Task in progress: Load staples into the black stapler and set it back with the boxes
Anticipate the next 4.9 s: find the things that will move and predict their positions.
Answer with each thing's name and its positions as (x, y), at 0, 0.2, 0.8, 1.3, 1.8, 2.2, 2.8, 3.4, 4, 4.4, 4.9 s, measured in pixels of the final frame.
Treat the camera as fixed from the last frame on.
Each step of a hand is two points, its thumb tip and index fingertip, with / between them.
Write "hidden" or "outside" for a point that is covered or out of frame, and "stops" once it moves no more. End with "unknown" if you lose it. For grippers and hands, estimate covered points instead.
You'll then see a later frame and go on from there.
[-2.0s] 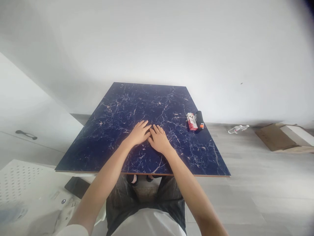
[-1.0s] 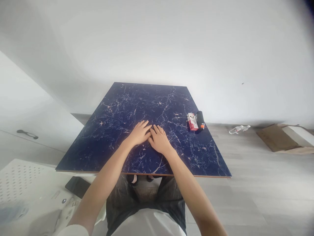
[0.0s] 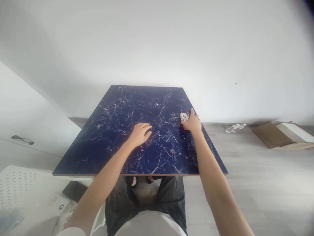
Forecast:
black stapler with orange button: (193, 119) (180, 120) (144, 120) (109, 121) (108, 122) (108, 122) (107, 123) (108, 124) (108, 123) (109, 123) (112, 123)
white staple box with picture: (184, 116) (166, 116) (116, 116) (105, 119) stops
red and white staple box: (185, 127) (172, 126) (136, 126) (99, 126) (97, 127) hidden hidden hidden hidden hidden (103, 128)
narrow red and white staple box: (102, 123) (102, 123) (102, 123) (102, 123) (102, 123) (102, 123) (102, 123) (102, 123) (102, 123) (103, 125) (102, 130)
left hand: (150, 132)/(152, 127) (146, 129)/(148, 125) (108, 133)/(108, 128) (102, 132)/(102, 128) (103, 132)/(102, 128) (103, 132)/(102, 128) (103, 132)/(102, 128) (103, 132)/(102, 128) (104, 132)/(102, 126) (100, 130)/(103, 127) (104, 132)/(105, 128)
right hand: (182, 122)/(192, 109) (165, 122)/(173, 108) (113, 121)/(123, 109) (108, 120)/(118, 111) (119, 119)/(116, 118) (122, 114)/(119, 113) (121, 111)/(122, 113) (124, 119)/(124, 120) (121, 122)/(116, 117) (105, 127)/(112, 116) (110, 128)/(112, 117)

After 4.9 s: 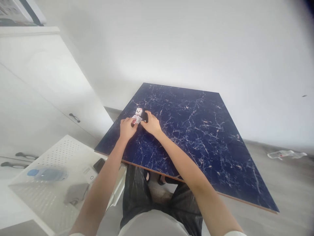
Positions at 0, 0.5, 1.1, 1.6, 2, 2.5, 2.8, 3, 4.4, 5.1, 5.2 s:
black stapler with orange button: (144, 117) (147, 117) (147, 117) (157, 121) (174, 134) (174, 135) (177, 136) (175, 135) (173, 133) stops
white staple box with picture: (139, 112) (139, 112) (140, 113) (152, 115) (171, 126) stops
red and white staple box: (137, 120) (140, 119) (142, 122) (154, 129) (167, 135) (163, 135) (159, 131) (156, 129) hidden hidden hidden
narrow red and white staple box: (134, 121) hidden hidden hidden hidden (172, 134) (174, 130) stops
silver strip of staples: hidden hidden (154, 119) (160, 123) (179, 131) (184, 136) (188, 140) (188, 140) (189, 137) (184, 135) (184, 135)
left hand: (136, 123)/(137, 120) (142, 123)/(142, 116) (140, 116)/(142, 111) (154, 120)/(155, 118) (167, 133)/(170, 124) (161, 130)/(162, 127) (171, 143)/(173, 133) (168, 140)/(169, 132) (163, 135)/(163, 130) stops
right hand: (142, 121)/(145, 111) (154, 118)/(150, 118) (155, 119)/(154, 120) (167, 124)/(162, 120) (187, 136)/(182, 126) (185, 139)/(181, 134) (189, 141)/(186, 139) (190, 141)/(188, 141) (191, 142)/(192, 135) (188, 137)/(189, 134) (187, 136)/(188, 135)

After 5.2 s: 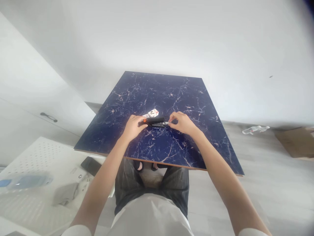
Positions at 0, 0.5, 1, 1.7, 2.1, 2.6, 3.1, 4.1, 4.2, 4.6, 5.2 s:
black stapler with orange button: (154, 121) (154, 121) (154, 121) (154, 121) (160, 124) (160, 123) stops
red and white staple box: hidden hidden hidden hidden (134, 122) (134, 121) (140, 123) (155, 127) stops
narrow red and white staple box: (147, 115) (147, 115) (147, 115) (147, 115) (147, 115) (147, 115) (146, 117) (152, 128) stops
left hand: (146, 125)/(146, 119) (146, 125)/(146, 119) (147, 126)/(146, 117) (148, 126)/(147, 118) (161, 138)/(160, 125) (132, 121)/(135, 116) (141, 121)/(148, 113) (156, 132)/(158, 120) (155, 118)/(156, 108) (153, 116)/(156, 114) (154, 121)/(151, 111)
right hand: (170, 123)/(170, 122) (172, 124)/(170, 119) (173, 129)/(172, 124) (167, 129)/(168, 125) (163, 129)/(165, 124) (161, 132)/(162, 124) stops

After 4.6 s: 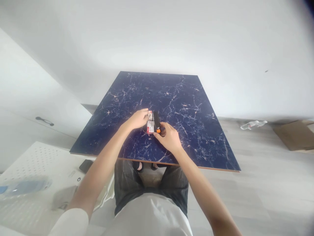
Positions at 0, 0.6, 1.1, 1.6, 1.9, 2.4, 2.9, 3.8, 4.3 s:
black stapler with orange button: (156, 122) (157, 122) (157, 122) (158, 122) (158, 122) (172, 118) (206, 110) (209, 109) (209, 109)
white staple box with picture: (150, 115) (151, 117) (151, 117) (152, 117) (152, 117) (166, 114) (197, 106) stops
red and white staple box: (151, 127) (153, 128) (151, 128) (152, 129) (152, 129) (166, 124) (200, 116) stops
narrow red and white staple box: (148, 128) (148, 128) (148, 128) (149, 128) (149, 128) (162, 123) (175, 119) (197, 113) (197, 113)
left hand: (149, 116)/(152, 114) (150, 121)/(147, 112) (151, 135)/(155, 120) (150, 137)/(152, 116) (150, 136)/(154, 123) (164, 131)/(167, 120) (197, 121)/(197, 111) (178, 120)/(177, 113) (162, 128)/(163, 116)
right hand: (157, 133)/(159, 125) (159, 133)/(158, 124) (158, 133)/(158, 124) (158, 135)/(160, 123) (159, 135)/(159, 126) (173, 131)/(173, 121) (205, 121)/(204, 114) (196, 125)/(193, 119) (151, 135)/(154, 113)

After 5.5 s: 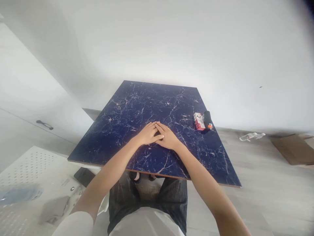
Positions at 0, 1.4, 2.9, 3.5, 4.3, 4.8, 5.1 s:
black stapler with orange button: (208, 121) (208, 121) (131, 110) (120, 115) stops
white staple box with picture: (198, 116) (198, 116) (124, 112) (118, 111) stops
left hand: (164, 136)/(163, 127) (159, 130)/(160, 127) (119, 114)/(122, 112) (117, 122)/(116, 120) stops
right hand: (155, 139)/(154, 124) (159, 135)/(158, 122) (123, 114)/(126, 111) (131, 114)/(127, 109) (133, 107)/(133, 106) (129, 109)/(131, 107) (138, 104)/(138, 107)

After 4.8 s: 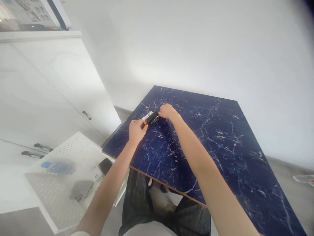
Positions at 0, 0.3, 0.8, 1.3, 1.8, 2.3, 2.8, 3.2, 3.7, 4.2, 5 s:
black stapler with orange button: (152, 118) (151, 119) (152, 119) (152, 119) (150, 120) (151, 119) (156, 118) (157, 119) (156, 119) (156, 119) (166, 126)
white staple box with picture: (150, 113) (150, 113) (150, 113) (150, 113) (150, 113) (150, 113) (150, 113) (150, 113) (150, 113) (152, 114) (161, 126)
silver strip of staples: (162, 114) (164, 114) hidden hidden hidden hidden hidden (143, 127) hidden hidden hidden
left hand: (146, 125)/(145, 123) (146, 125)/(146, 123) (146, 125)/(145, 122) (143, 129)/(145, 124) (148, 128)/(148, 121) (148, 128)/(147, 121) (144, 127)/(144, 127) (136, 116)/(138, 114) (140, 118)/(141, 119) (150, 118)/(154, 113) (162, 135)/(163, 128)
right hand: (159, 113)/(160, 112) (169, 110)/(167, 112) (161, 124)/(159, 124) (148, 119)/(156, 112) (157, 110)/(157, 108) (151, 115)/(154, 113) (152, 116)/(157, 111) (154, 118)/(158, 111) (148, 122)/(146, 121) (149, 130)/(146, 131) (169, 135)/(167, 128)

